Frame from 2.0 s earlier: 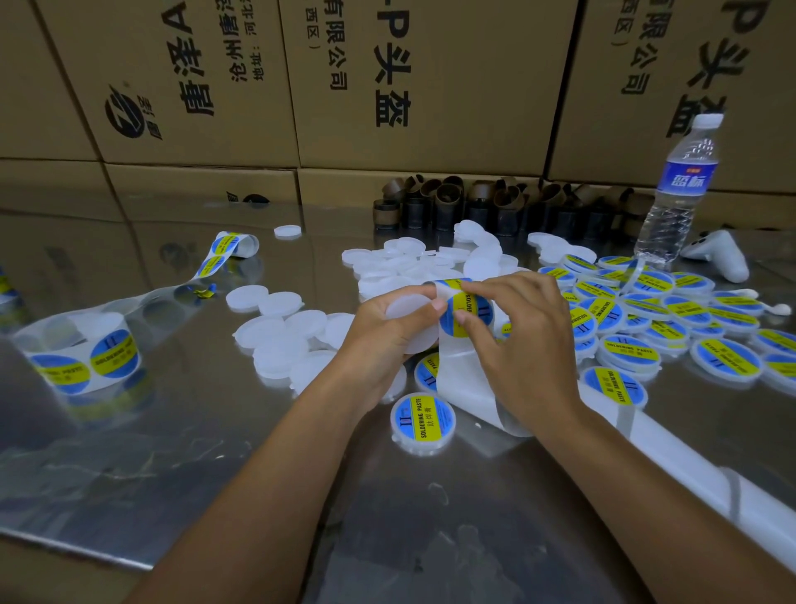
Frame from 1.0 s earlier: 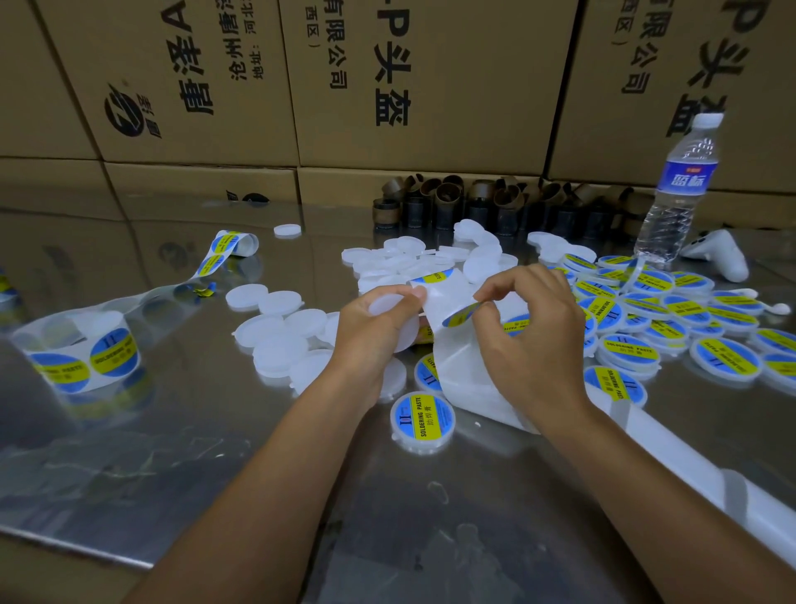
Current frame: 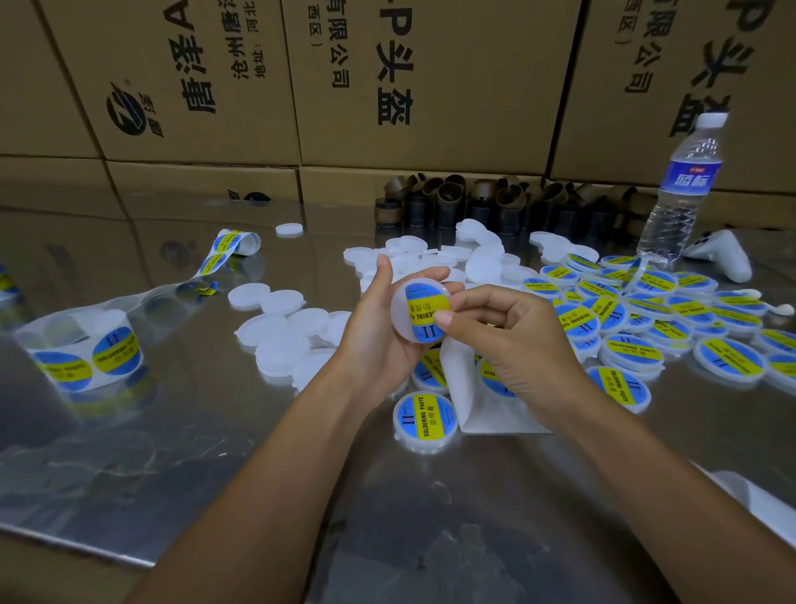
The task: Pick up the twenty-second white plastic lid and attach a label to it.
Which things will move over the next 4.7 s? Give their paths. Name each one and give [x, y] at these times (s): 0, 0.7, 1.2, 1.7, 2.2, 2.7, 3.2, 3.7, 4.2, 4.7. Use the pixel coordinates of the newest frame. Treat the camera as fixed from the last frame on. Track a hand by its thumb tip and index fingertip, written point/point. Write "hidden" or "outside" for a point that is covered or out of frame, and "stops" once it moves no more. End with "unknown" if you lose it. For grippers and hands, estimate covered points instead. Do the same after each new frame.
white plastic lid: [418, 310] [429, 311] [431, 312] [440, 316] [442, 314] [451, 311] [459, 298] [449, 293] [442, 295] [440, 298]
round blue and yellow label: [427, 311] [432, 311] [432, 312] [440, 316] [442, 314] [451, 311] [459, 298] [449, 293] [442, 295] [440, 298]
left hand: [383, 257]/[446, 277] [429, 272]/[459, 279] [449, 299]/[459, 275] [448, 284]/[478, 276] [443, 279]/[476, 274] [449, 289]/[465, 292] [464, 304]/[464, 291] [448, 291]/[457, 287] [430, 270]/[452, 283] [434, 271]/[447, 288]
right hand: [430, 314]/[440, 309] [443, 308]/[452, 305] [444, 307]/[453, 306] [450, 299]/[462, 316] [448, 298]/[478, 315] [462, 284]/[457, 308] [470, 281]/[474, 294] [462, 289]/[469, 291] [440, 308]/[456, 283] [455, 299]/[453, 283]

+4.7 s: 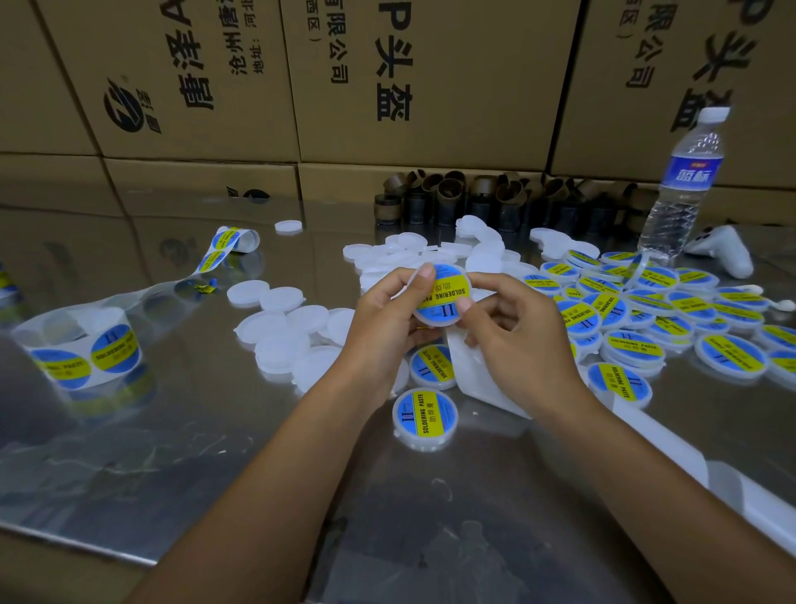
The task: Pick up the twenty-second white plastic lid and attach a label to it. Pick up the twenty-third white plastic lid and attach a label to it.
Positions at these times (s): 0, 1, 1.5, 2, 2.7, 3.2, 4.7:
white plastic lid: [440, 294] [580, 307] [579, 297] [575, 297] hidden hidden hidden
white plastic lid: [398, 376] [398, 376] [390, 374] [401, 365] [408, 304] [405, 306] [400, 326]
round blue and yellow label: [440, 294] [580, 305] [579, 295] [575, 295] hidden hidden hidden
white label backing strip: [474, 374] [474, 374] [474, 374] [474, 374] [474, 374] [455, 363] [466, 367]
left hand: [434, 267]/[447, 284] [394, 296]/[411, 296] [409, 356]/[414, 344] [420, 344]/[403, 348] [422, 276]/[417, 275] [430, 284]/[429, 276] [410, 276]/[434, 294]
right hand: [456, 295]/[453, 279] [567, 296]/[575, 288] [569, 288]/[569, 279] [560, 286]/[558, 284] [445, 309]/[446, 288] [447, 298]/[446, 292] [459, 314]/[460, 302]

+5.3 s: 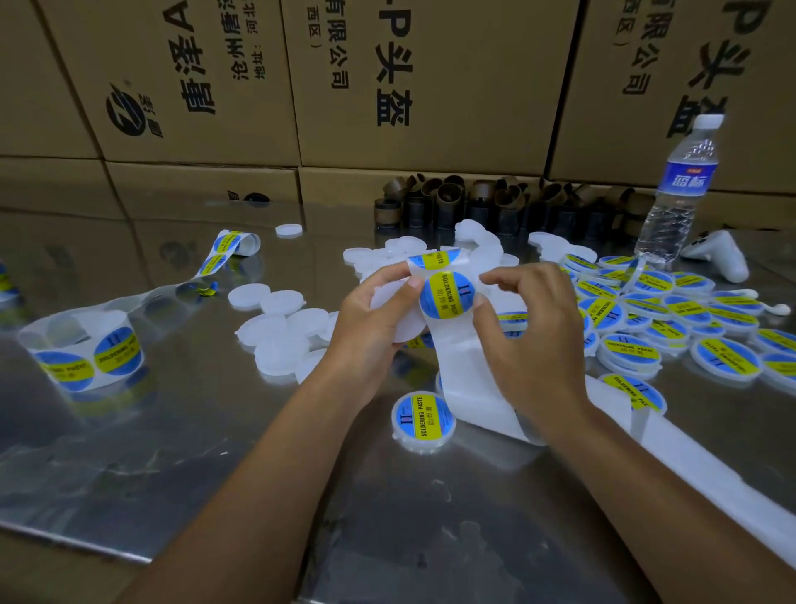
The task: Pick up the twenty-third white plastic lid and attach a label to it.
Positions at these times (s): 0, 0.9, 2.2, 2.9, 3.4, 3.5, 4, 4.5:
white plastic lid: [398, 311] [411, 324] [374, 315] [417, 314] [423, 315] [425, 315] stops
round blue and yellow label: [446, 295] [459, 309] [496, 281] [423, 317] [426, 316] stops
round blue and yellow label: [434, 260] hidden [430, 296] hidden hidden hidden hidden hidden
white label backing strip: [470, 369] [473, 380] [464, 386] stops
left hand: [419, 278]/[426, 268] [446, 290]/[453, 301] [399, 273]/[396, 283] [373, 252]/[442, 281] [381, 248]/[446, 283] [401, 256]/[448, 283] [447, 304]/[453, 280] [447, 306]/[459, 281]
right hand: [484, 294]/[485, 278] [461, 306]/[468, 286] [508, 285]/[506, 280] [428, 317]/[434, 319] [435, 311]/[445, 314] [436, 312]/[445, 311] [442, 311]/[447, 312] [442, 313]/[450, 319]

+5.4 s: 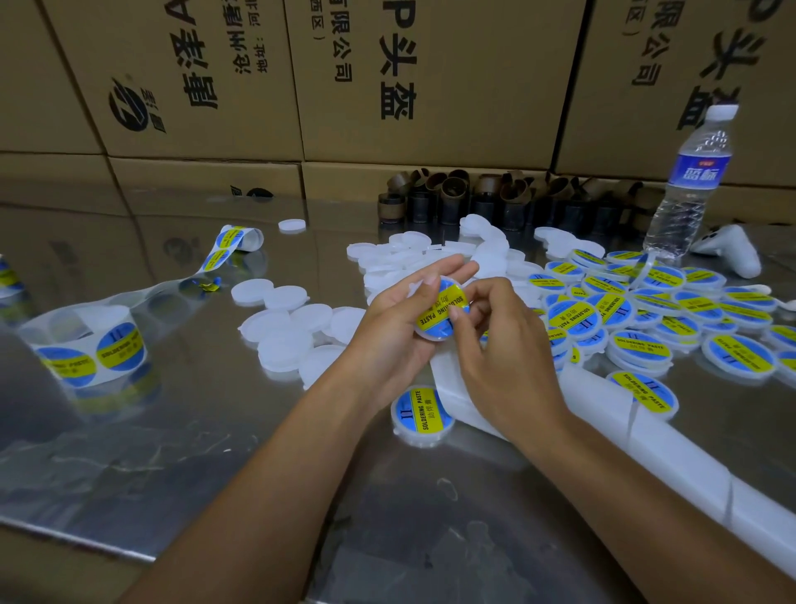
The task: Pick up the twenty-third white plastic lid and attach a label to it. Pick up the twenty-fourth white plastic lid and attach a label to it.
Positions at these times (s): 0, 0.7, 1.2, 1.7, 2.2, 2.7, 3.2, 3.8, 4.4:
white plastic lid: [438, 309] [442, 312] [451, 313] [456, 298] [463, 296] [449, 287] [549, 284] [585, 300] hidden
white plastic lid: hidden hidden hidden hidden hidden hidden hidden [357, 325] [357, 304]
round blue and yellow label: [438, 309] [442, 312] [451, 313] [456, 298] [463, 296] [449, 287] [549, 282] [585, 297] hidden
left hand: [442, 275]/[466, 260] [447, 279]/[474, 265] [455, 287]/[473, 289] [447, 282]/[466, 286] [472, 311]/[470, 286] [436, 281]/[453, 276] [372, 283]/[382, 269] [362, 322]/[356, 297] [368, 309]/[347, 267]
right hand: [448, 305]/[454, 301] [452, 292]/[470, 301] [463, 284]/[454, 305] [453, 290]/[458, 309] [482, 273]/[476, 293] [456, 294]/[468, 271] [560, 282]/[564, 257] [573, 289]/[576, 281] [547, 283]/[542, 274]

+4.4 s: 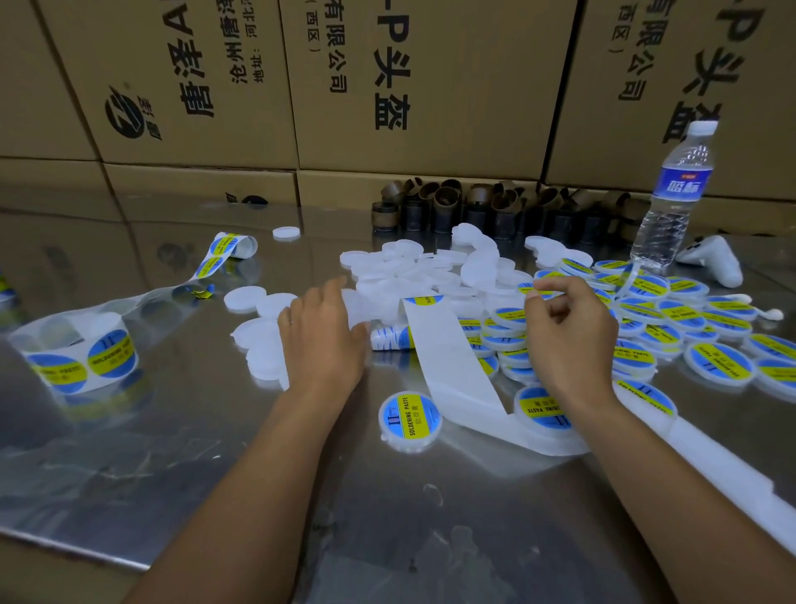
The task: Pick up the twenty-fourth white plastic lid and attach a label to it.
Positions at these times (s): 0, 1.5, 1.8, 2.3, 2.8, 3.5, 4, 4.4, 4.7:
white plastic lid: [348, 311] [395, 311] [377, 330] [382, 337] [398, 340] [374, 308] [401, 320] stops
round blue and yellow label: [424, 300] [424, 300] [424, 300] [417, 304] [422, 301] [417, 282] [451, 312] stops
left hand: [359, 317]/[339, 275] [406, 284]/[418, 267] [388, 308]/[394, 296] [394, 321]/[403, 309] [392, 291]/[422, 308] [394, 283]/[397, 269] [434, 298]/[437, 297] [430, 285]/[441, 300] [432, 288]/[443, 302]
right hand: [533, 293]/[529, 284] [456, 326]/[455, 291] [453, 327]/[468, 280] [448, 329]/[446, 305] [457, 311]/[451, 290] [474, 333]/[462, 328] [461, 309]/[462, 280] [456, 311]/[458, 287] [455, 313]/[457, 297]

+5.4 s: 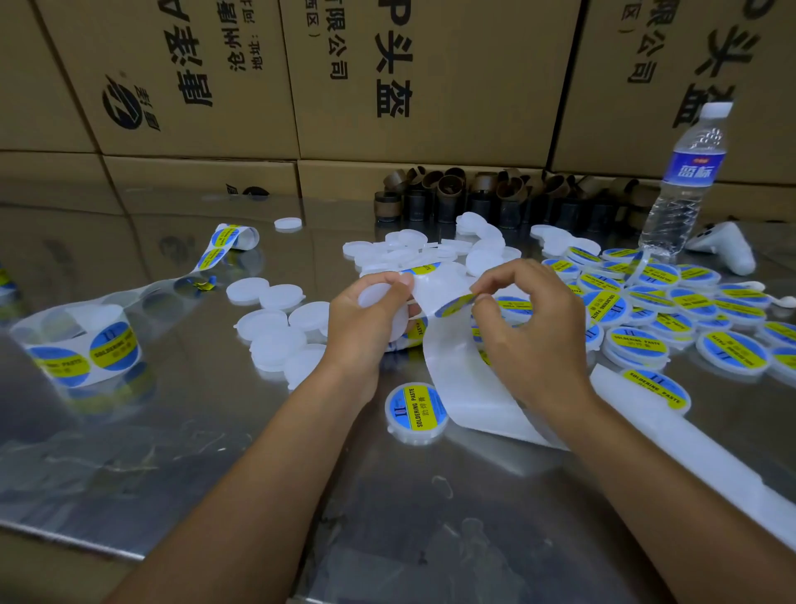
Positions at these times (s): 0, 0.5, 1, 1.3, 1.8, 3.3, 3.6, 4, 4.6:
white plastic lid: [383, 311] [359, 306] [406, 299] [418, 302] [426, 308] [440, 309] [437, 310] [447, 301] [447, 288]
round blue and yellow label: [455, 305] [476, 266] [427, 304] [423, 304] [429, 307] [440, 309] [437, 310] [447, 301] [447, 288]
white label backing strip: [463, 371] [468, 391] stops
left hand: [412, 272]/[414, 279] [377, 264]/[380, 271] [348, 235]/[433, 258] [362, 235]/[449, 265] [432, 268]/[457, 272] [444, 275]/[474, 260] [442, 275]/[472, 260] [444, 279]/[465, 285] [437, 280]/[458, 278]
right hand: [483, 297]/[473, 293] [489, 277]/[492, 270] [446, 309]/[438, 308] [437, 301]/[441, 300] [441, 302]/[444, 304] [440, 293]/[477, 318] [450, 283]/[446, 306] [459, 278]/[457, 296] [465, 279]/[471, 278]

